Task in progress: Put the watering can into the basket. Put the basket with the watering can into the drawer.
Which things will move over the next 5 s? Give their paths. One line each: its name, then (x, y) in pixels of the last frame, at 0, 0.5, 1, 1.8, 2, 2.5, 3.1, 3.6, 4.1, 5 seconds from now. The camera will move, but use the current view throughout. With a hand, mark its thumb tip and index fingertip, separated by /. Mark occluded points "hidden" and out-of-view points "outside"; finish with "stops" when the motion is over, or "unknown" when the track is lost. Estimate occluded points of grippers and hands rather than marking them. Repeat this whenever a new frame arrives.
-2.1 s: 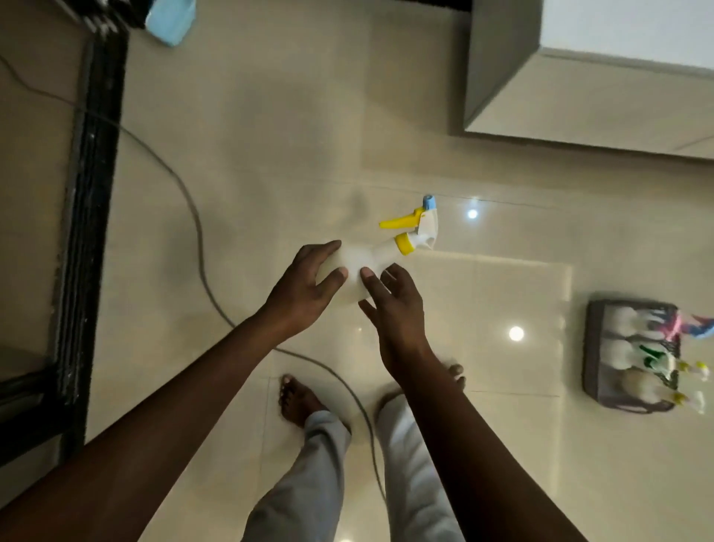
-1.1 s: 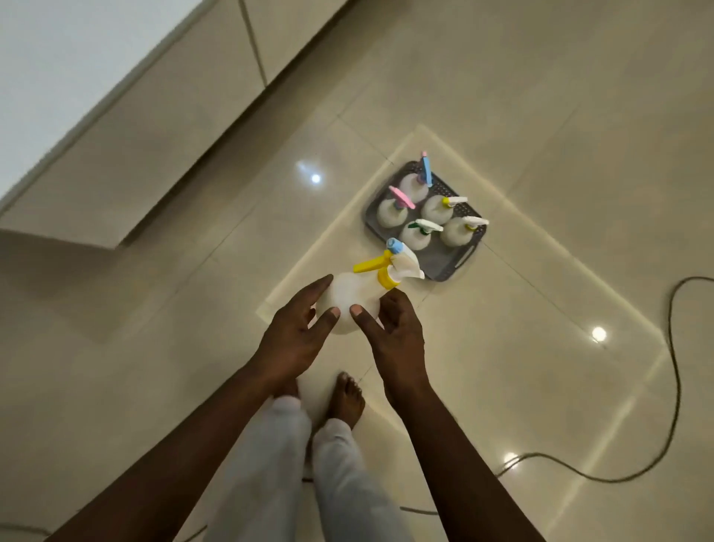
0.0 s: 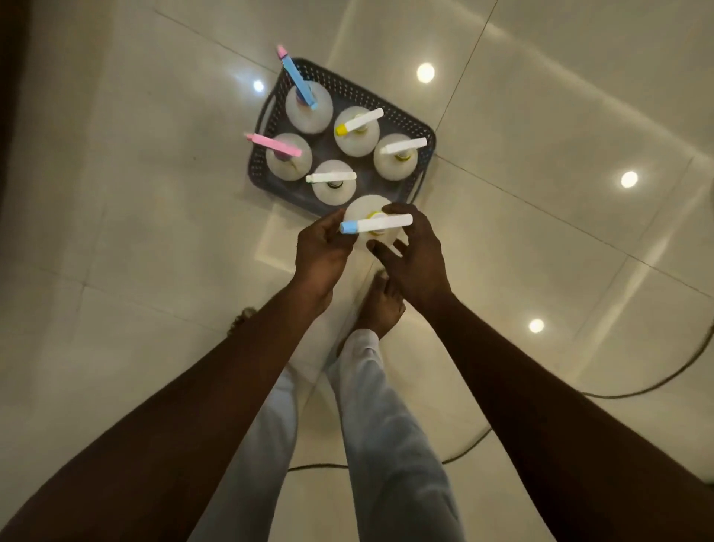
white spray bottle with yellow trigger and blue nozzle: (371, 221) (379, 203) (377, 205) (376, 206) (376, 206) (376, 206) (346, 203) outside hidden outside
gray perforated basket of spray bottles: (340, 143) (340, 143) (340, 143) (340, 143) (340, 143) (345, 152) (286, 149) outside outside outside
left hand: (357, 232)/(350, 211) (371, 212)/(364, 200) (369, 213)/(365, 202) (297, 225)/(296, 210) (226, 175)/(235, 158) (260, 118)/(267, 117) (151, 139)/(158, 130) outside outside outside
right hand: (371, 243)/(388, 209) (384, 221)/(392, 193) (384, 221)/(388, 195) (420, 221)/(425, 205) (425, 204)/(432, 198) (417, 190)/(413, 183) (395, 164)/(390, 152) outside unknown

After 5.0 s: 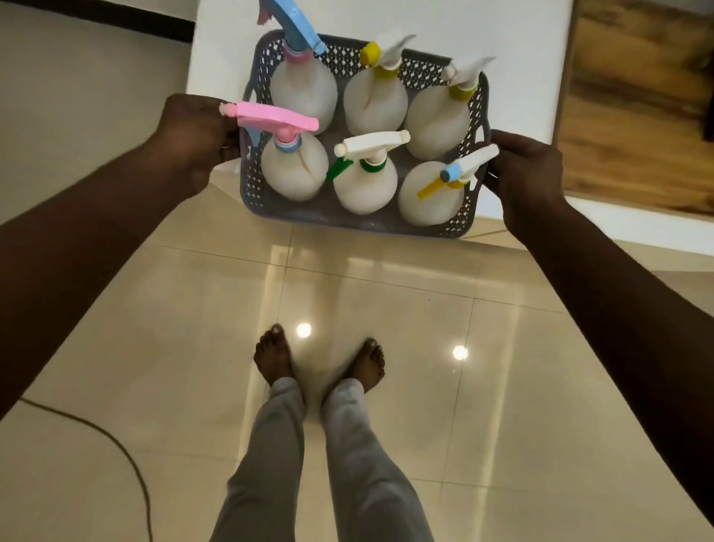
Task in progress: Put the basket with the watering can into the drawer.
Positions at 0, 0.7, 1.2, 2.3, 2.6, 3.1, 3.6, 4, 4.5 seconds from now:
white spray bottle with yellow trigger and blue nozzle: (433, 192) (432, 192) (432, 192) (432, 192) (432, 192) (432, 192) (432, 192) (432, 192) (429, 256)
gray perforated basket of spray bottles: (365, 136) (366, 136) (366, 136) (366, 136) (366, 136) (366, 136) (365, 136) (366, 135) (363, 195)
white drawer: (365, 197) (365, 197) (333, 229) (344, 284) (340, 296) (338, 314) stops
left hand: (246, 119)/(255, 119) (195, 190)/(199, 156) (192, 199)/(193, 166) (170, 325)/(164, 315) (167, 344)/(161, 333) (151, 187)/(153, 173) (240, 118)/(249, 111) (245, 117)/(250, 107) (226, 186)/(238, 161)
right hand: (485, 156)/(479, 143) (488, 232)/(501, 227) (495, 229)/(519, 226) (475, 356)/(492, 347) (472, 375)/(488, 366) (517, 289)/(518, 277) (495, 153)/(485, 152) (485, 167)/(476, 157) (490, 226)/(483, 217)

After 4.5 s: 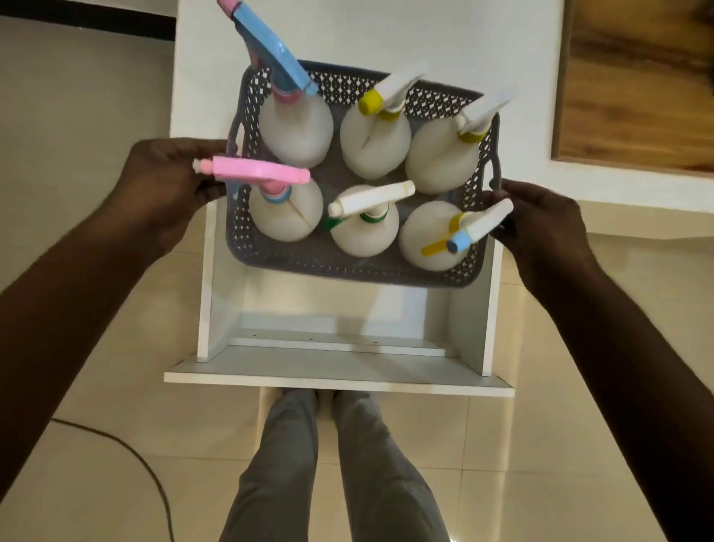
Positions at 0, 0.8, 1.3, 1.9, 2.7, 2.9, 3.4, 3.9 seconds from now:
white spray bottle with yellow trigger and blue nozzle: (436, 235) (404, 311) (394, 304) (388, 306) (388, 304) (388, 304) (390, 266) (396, 211)
gray perforated basket of spray bottles: (364, 175) (350, 274) (346, 271) (344, 271) (344, 271) (344, 271) (346, 237) (349, 202)
white drawer: (346, 310) (346, 310) (346, 310) (346, 310) (346, 302) (345, 302) (346, 267) (351, 223)
left hand: (220, 172)/(231, 147) (259, 277)/(264, 265) (272, 277)/(275, 269) (268, 275)/(272, 270) (174, 375)/(167, 372) (180, 373)/(175, 367) (183, 322)/(177, 320) (182, 245)/(177, 248)
right hand: (499, 196)/(491, 187) (440, 285)/(437, 276) (422, 283)/(421, 274) (416, 286)/(417, 277) (499, 385)/(508, 379) (499, 391)/(496, 398) (502, 347)/(507, 352) (517, 270)/(518, 270)

